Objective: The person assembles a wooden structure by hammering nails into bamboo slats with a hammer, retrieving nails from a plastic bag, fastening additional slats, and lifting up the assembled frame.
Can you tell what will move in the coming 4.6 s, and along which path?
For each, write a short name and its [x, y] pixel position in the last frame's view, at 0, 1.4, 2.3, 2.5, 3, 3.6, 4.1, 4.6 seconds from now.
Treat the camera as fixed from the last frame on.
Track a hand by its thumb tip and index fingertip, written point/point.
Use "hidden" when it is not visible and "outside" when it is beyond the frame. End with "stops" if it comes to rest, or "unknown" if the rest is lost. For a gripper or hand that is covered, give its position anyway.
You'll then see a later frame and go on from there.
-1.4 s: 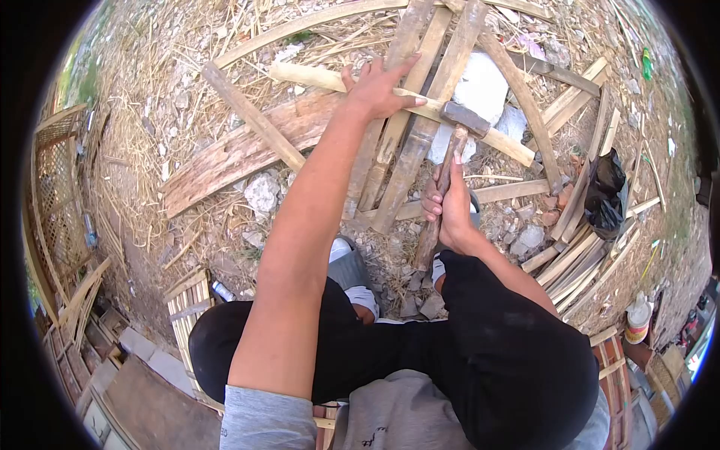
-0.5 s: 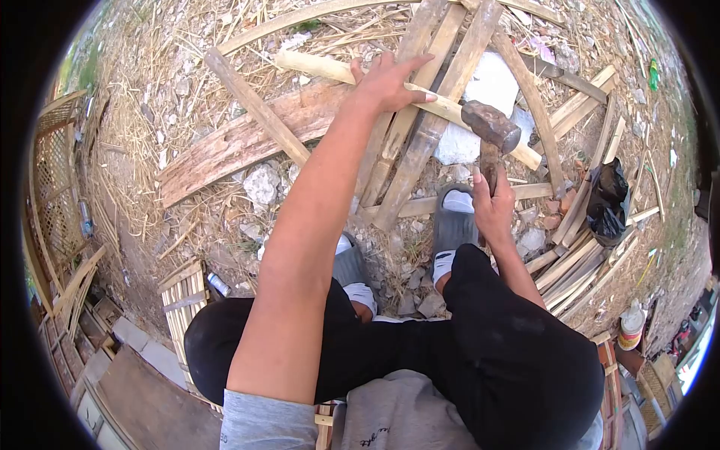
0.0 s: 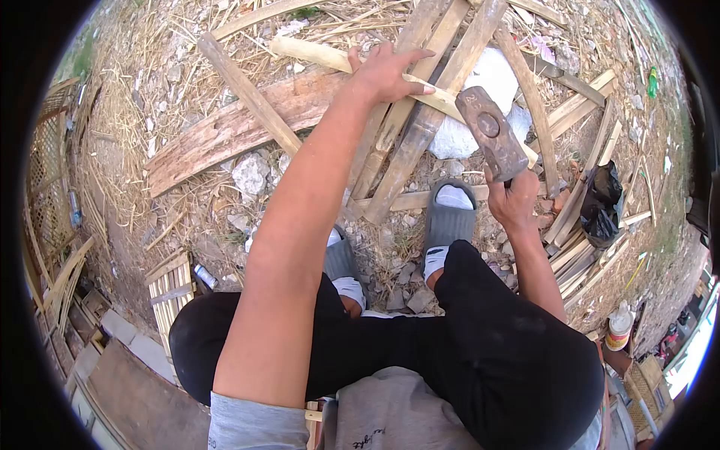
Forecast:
sledge hammer with wooden handle: [498, 152] [478, 146] [472, 134] [570, 184] [468, 133] [500, 171] [443, 161] [452, 159]
left hand: [430, 94]/[429, 55] [429, 92]/[419, 77] stops
right hand: [482, 167]/[498, 150] [466, 162]/[478, 154] [471, 149]/[473, 155] [529, 188]/[510, 179] [469, 156]/[474, 153] [511, 160]/[491, 169] [461, 156]/[433, 170] [467, 151]/[434, 156]

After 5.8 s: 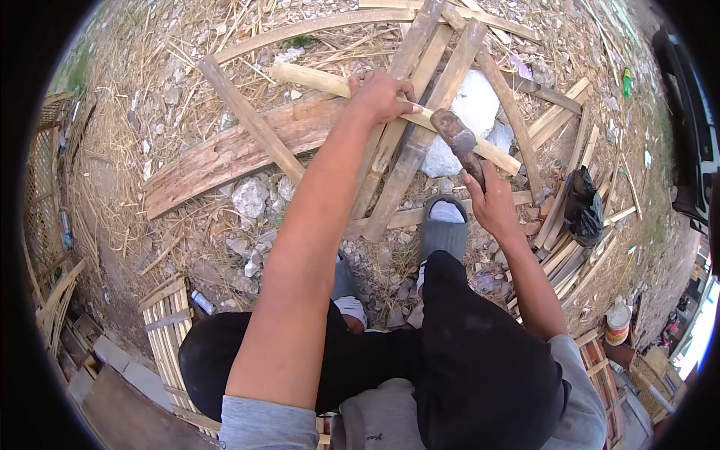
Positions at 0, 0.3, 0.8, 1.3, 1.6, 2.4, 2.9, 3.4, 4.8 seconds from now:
sledge hammer with wooden handle: [465, 153] [513, 114] [498, 143] [469, 170] [474, 171] [499, 103] [506, 132] [494, 139] [464, 179]
right hand: [465, 175]/[475, 166] [498, 150]/[508, 145] [482, 170]/[488, 161] [486, 177]/[489, 157] [492, 165]/[491, 145] [509, 127]/[517, 119] [492, 169]/[496, 165] [478, 167]/[473, 175] [476, 165]/[452, 178]

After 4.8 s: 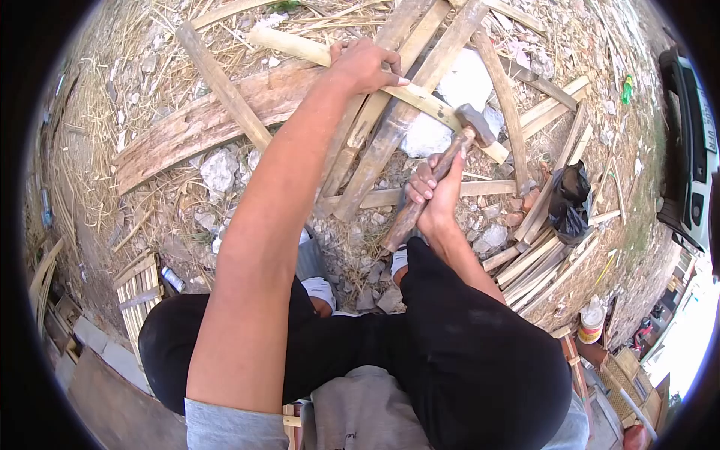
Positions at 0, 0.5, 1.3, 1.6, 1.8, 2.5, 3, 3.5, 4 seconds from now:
sledge hammer with wooden handle: [447, 163] [424, 157] [542, 128] [458, 121] [530, 129] [433, 147] [448, 126] [448, 163] [444, 149]
right hand: [461, 149]/[433, 161] [442, 146]/[411, 165] [528, 156]/[491, 167] [449, 146]/[457, 151] [501, 158]/[481, 158] [448, 141]/[417, 162] [441, 144]/[445, 150] [466, 156]/[435, 170] [457, 145]/[427, 164]

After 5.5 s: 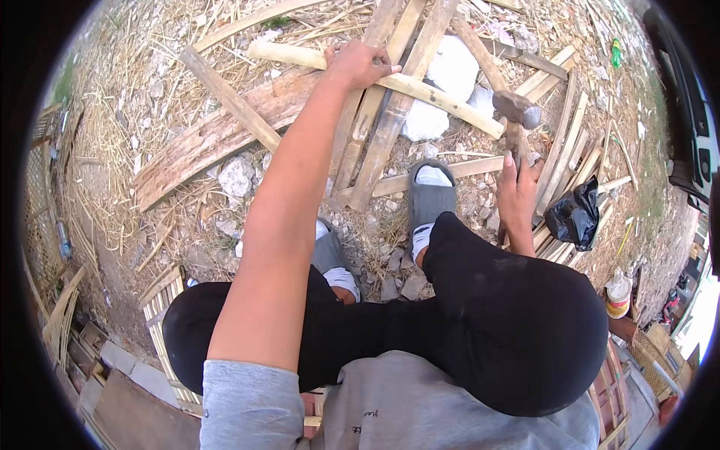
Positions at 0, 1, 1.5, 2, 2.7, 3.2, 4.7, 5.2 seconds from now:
bamboo slat frame: [380, 79] [342, 19] [336, 26] [339, 74] [411, 8] [543, 60] [485, 93] [489, 96]
left hand: [398, 78]/[385, 67] [355, 40]/[335, 13] [355, 47]/[332, 23] [345, 95]/[335, 56] [391, 18]/outside [551, 82]/[544, 33] [473, 118]/[476, 72] [477, 121]/[479, 72]
right hand: [510, 157]/[510, 158] [473, 339]/[473, 337] [465, 344]/[465, 341] [462, 342]/[462, 340] [460, 340]/[460, 338] [468, 323]/[470, 320] [459, 314]/[457, 317] [456, 312]/[454, 316]

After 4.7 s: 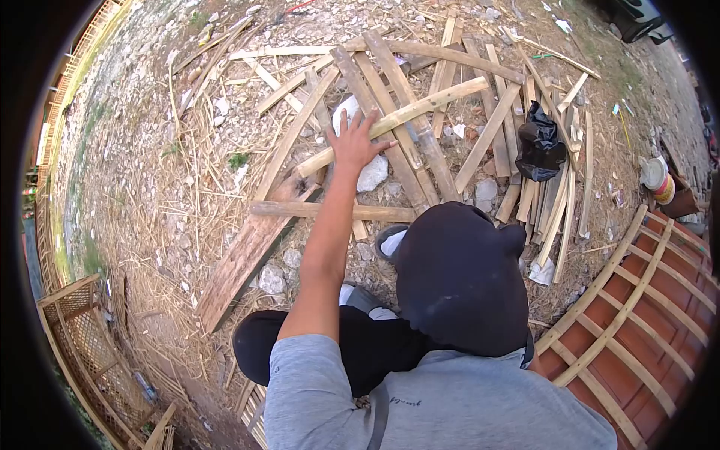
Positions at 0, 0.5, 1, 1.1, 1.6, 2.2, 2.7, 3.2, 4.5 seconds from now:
bamboo slat frame: [389, 121] [395, 121] [397, 119] [398, 117] [395, 109] [390, 102] stops
black plastic bag: [540, 144] [540, 144] [540, 144] [540, 144] [540, 144] [540, 144] [540, 144] [540, 144] [562, 134]
left hand: [395, 146]/[375, 112] [398, 145]/[378, 110] [401, 139]/[376, 104] [408, 149]/[379, 120] [406, 152]/[386, 141] [399, 144]/[383, 123] [405, 142]/[387, 121] [398, 140]/[370, 113] [234, 305]/[217, 280]
right hand: [507, 301]/[510, 304] [503, 300]/[506, 305] [502, 297]/[505, 304] [503, 296]/[506, 303] [501, 294]/[505, 301] [503, 294]/[504, 300] [499, 298]/[504, 302] [501, 299]/[508, 298] [536, 123]/[541, 121]

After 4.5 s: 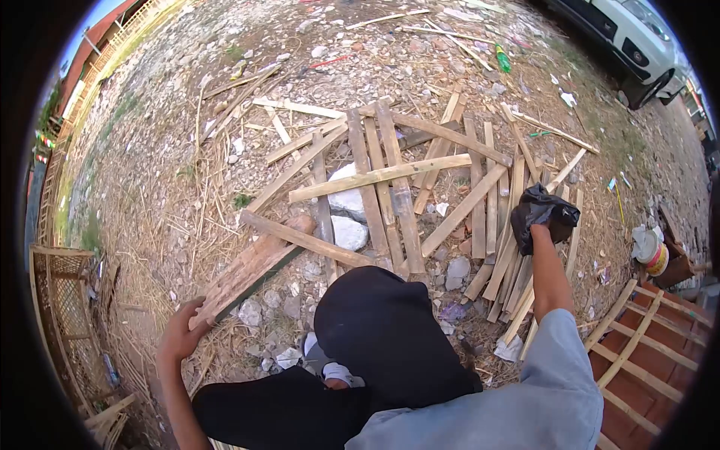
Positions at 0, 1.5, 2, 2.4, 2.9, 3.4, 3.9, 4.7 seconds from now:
black plastic bag: [544, 215] [535, 223] [537, 216] [531, 211] [529, 209] [526, 215] [555, 173] [506, 145]
left hand: [209, 321]/[200, 298] [202, 337]/[195, 313] stops
right hand: [520, 204]/[526, 201] [520, 215]/[524, 212] [528, 209]/[532, 206] [526, 205]/[528, 202] [531, 208]/[531, 208] [537, 223]/[540, 226] [569, 124]/[574, 127] [532, 125]/[535, 130]

